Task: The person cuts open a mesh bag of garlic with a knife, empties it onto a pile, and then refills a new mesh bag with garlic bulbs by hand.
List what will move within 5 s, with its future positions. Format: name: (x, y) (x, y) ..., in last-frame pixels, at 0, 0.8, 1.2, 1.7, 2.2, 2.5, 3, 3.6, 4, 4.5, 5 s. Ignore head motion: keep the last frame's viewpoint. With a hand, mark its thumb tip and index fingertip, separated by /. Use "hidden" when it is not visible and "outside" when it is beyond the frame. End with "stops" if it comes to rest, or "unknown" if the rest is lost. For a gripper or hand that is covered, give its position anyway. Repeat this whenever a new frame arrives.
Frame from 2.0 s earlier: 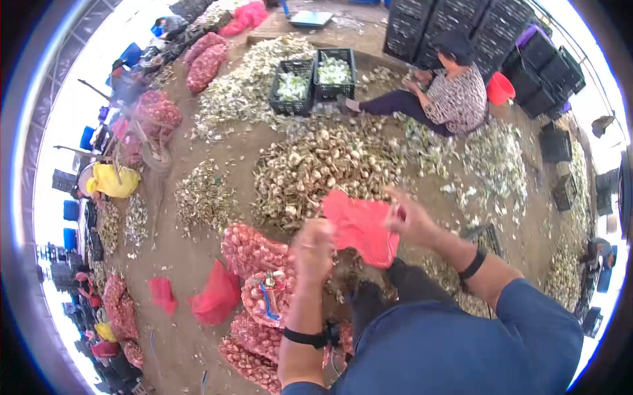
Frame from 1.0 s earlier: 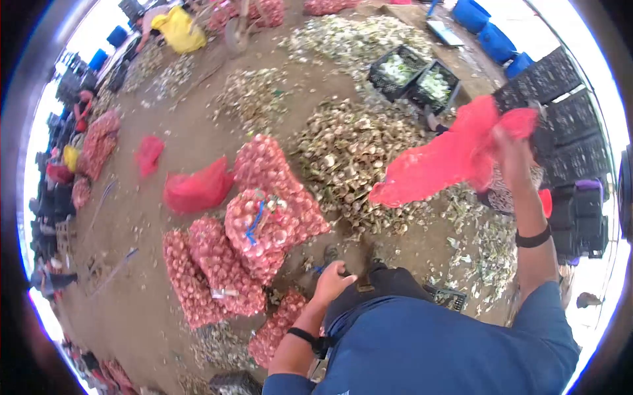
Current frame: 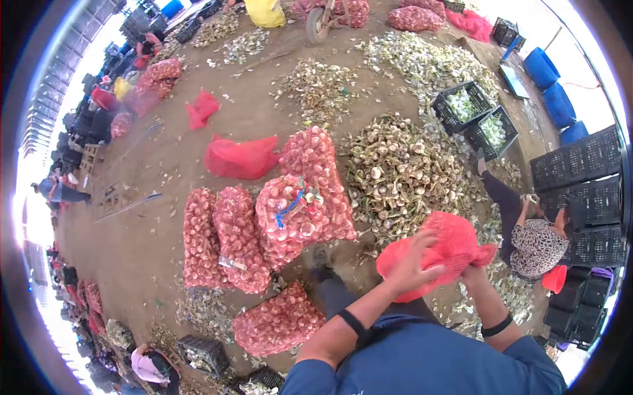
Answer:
empty red mesh bag: (442, 252) (205, 129) (235, 156) stops
red mesh garlic sack: (318, 178) (318, 178) (318, 178) (318, 178) (311, 172) (316, 178) (318, 179) (365, 216) (372, 228) stops
garlic sack with blue string: (289, 217) (289, 217) (289, 217) (287, 212) (288, 212) (287, 213) (285, 214) (295, 204) (303, 203) stops
left hand: (438, 267)/(437, 237) (187, 138)/(188, 147) (287, 229)/(284, 216) (286, 203)/(271, 188) (279, 192)/(260, 186) (275, 193)/(257, 187) (272, 190)/(255, 186) (285, 185)/(272, 175) (308, 202)/(301, 191) (259, 260)/(256, 265) (246, 259)/(247, 260)
right hand: (453, 265)/(453, 251) (346, 249)/(357, 242) (341, 257)/(348, 254) (370, 196)/(373, 198) (301, 129)/(305, 125) (297, 138)/(305, 132) (309, 144)/(313, 139) (387, 203)/(393, 196) (391, 263)/(399, 262) (369, 249)/(370, 249) (325, 262)/(329, 262)

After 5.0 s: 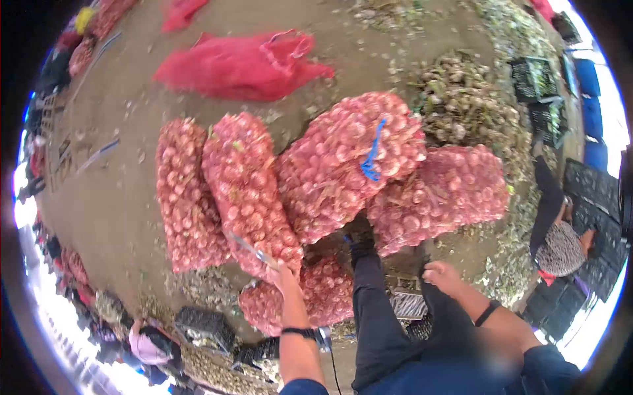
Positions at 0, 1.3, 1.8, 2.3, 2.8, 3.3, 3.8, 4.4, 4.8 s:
red mesh garlic sack: (440, 196) (463, 198) (470, 196) (482, 198) (497, 198) (506, 200) (516, 197) (469, 192) (441, 194)
knife with wooden handle: (255, 252) (520, 247) (530, 208) (524, 196) (538, 207) (530, 186) (525, 186) (528, 232) (537, 229)
green twine: (492, 166) (492, 166) (490, 181) (489, 179) (487, 163) (486, 159) (493, 119) (477, 130) (468, 137)
left hand: (282, 259)/(283, 259) (508, 181)/(506, 173) (509, 181)/(505, 180) (513, 182)/(510, 185) (516, 167)/(513, 170) (518, 167)/(514, 169) (528, 140)/(526, 144) (512, 198)/(511, 196) (522, 235)/(519, 224)
right hand: (427, 273)/(425, 269) (516, 257)/(512, 261) (527, 221)/(522, 224) (522, 206)/(516, 209) (532, 219)/(528, 219) (525, 197)/(522, 201) (519, 202)/(514, 204) (519, 246)/(515, 250) (525, 244)/(521, 242)

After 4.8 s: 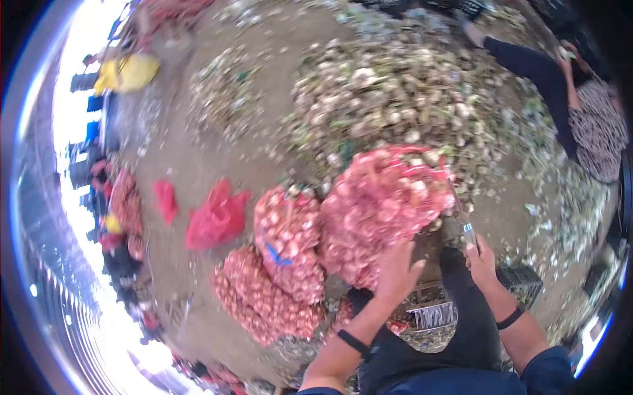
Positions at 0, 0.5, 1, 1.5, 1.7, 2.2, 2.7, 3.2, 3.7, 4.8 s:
red mesh garlic sack: (381, 209) (381, 209) (381, 209) (381, 209) (381, 209) (387, 209) (371, 220) (370, 244) (386, 345) (433, 272)
knife with wooden handle: (465, 222) (278, 313) (254, 320) (252, 320) (256, 317) hidden hidden hidden hidden hidden
left hand: (419, 260)/(411, 244) (302, 311)/(307, 310) (272, 316)/(270, 319) (271, 318)/(272, 323) (293, 304)/(294, 304) (321, 261)/(330, 257) (333, 274)/(346, 275) (342, 299)/(358, 293) (304, 352)/(317, 340) (335, 310)/(334, 305)
right hand: (466, 247)/(463, 243) (314, 330)/(307, 314) (357, 303)/(360, 302) (368, 302)/(373, 303) (397, 290)/(400, 293) (383, 272)/(375, 272) (369, 302)/(368, 303) (384, 348)/(388, 344) outside/(439, 390) (455, 330)/(450, 331)

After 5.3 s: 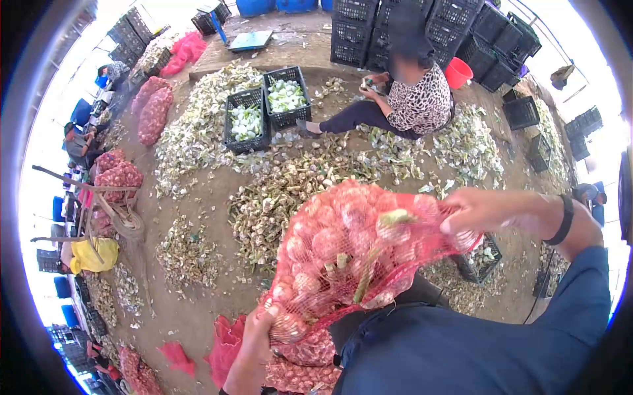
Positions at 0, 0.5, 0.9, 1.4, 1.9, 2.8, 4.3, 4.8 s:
red mesh garlic sack: (351, 252) (355, 262) (349, 259) (260, 233) (277, 230) (300, 225) (317, 244) (324, 214)
left hand: (277, 309)/(289, 304) (318, 318)/(318, 312) (316, 304)/(317, 300) (146, 332)/(155, 298) (225, 299)/(230, 286) (292, 311)/(290, 293) (300, 292)/(298, 280) (330, 343)/(308, 286)
right hand: (445, 237)/(444, 237) (426, 265)/(423, 267) (404, 255)/(401, 243) (356, 153)/(309, 125) (362, 187)/(351, 189) (393, 197)/(378, 196) (379, 223)/(371, 220) (406, 137)/(381, 126)

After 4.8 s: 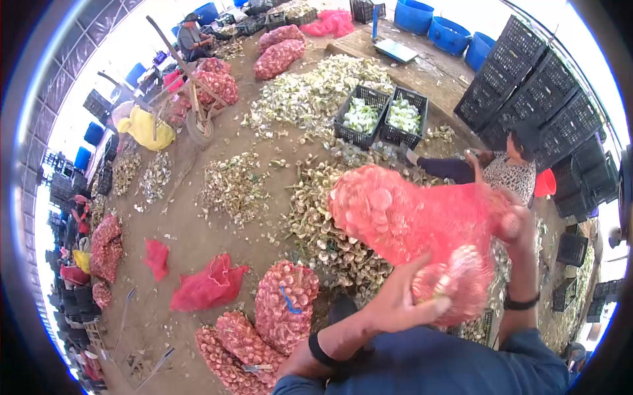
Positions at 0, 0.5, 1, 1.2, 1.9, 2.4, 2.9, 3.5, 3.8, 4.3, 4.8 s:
red mesh garlic sack: (420, 225) (394, 233) (422, 234) (407, 250) (395, 237) (411, 187) (458, 167) (451, 195) (439, 209) (424, 228) (417, 239)
left hand: (438, 308)/(436, 259) (362, 258)/(363, 248) (416, 299)/(415, 265) (374, 302)/(375, 282) (385, 312)/(394, 285) (356, 179)/(378, 160) (416, 115)/(422, 113) (408, 180)/(403, 168) (380, 189)/(374, 200) (381, 219)/(368, 209) (371, 269)/(368, 264)
right hand: (520, 202)/(505, 186) (482, 236)/(472, 226) (507, 229)/(491, 216) (483, 253)/(474, 244) (525, 218)/(509, 197) (532, 147)/(511, 131) (557, 161)/(541, 148) (529, 196)/(516, 188) (526, 213)/(511, 218) (472, 246)/(473, 226) (475, 226)/(469, 220)

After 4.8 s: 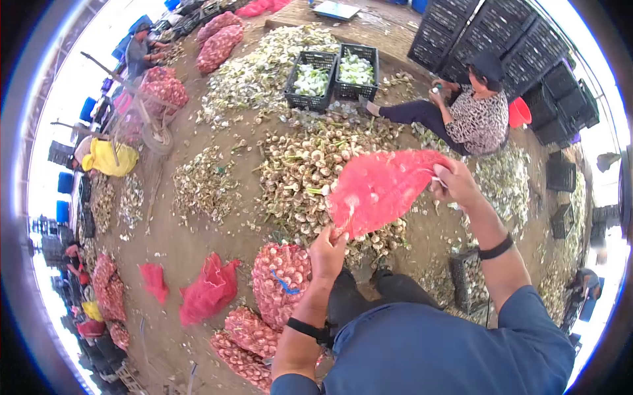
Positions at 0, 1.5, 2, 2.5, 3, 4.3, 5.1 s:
red mesh garlic sack: (381, 190) (401, 146) (411, 181) (363, 266) (318, 291) (192, 313) hidden
knife with wooden handle: (273, 359) (273, 359) (273, 359) (273, 359) (273, 359) (271, 344) (337, 245)
left hand: (340, 233)/(337, 228) (381, 307)/(359, 291) (398, 266)/(390, 251) (367, 316)/(347, 300) (270, 324)/(268, 318) (278, 339)/(282, 341) (278, 251)/(274, 248)
right hand: (444, 161)/(435, 157) (442, 139)/(433, 114) (430, 199)/(429, 162) (372, 284)/(365, 275) (287, 301)/(292, 289) (297, 320)/(302, 316) (346, 259)/(351, 257)

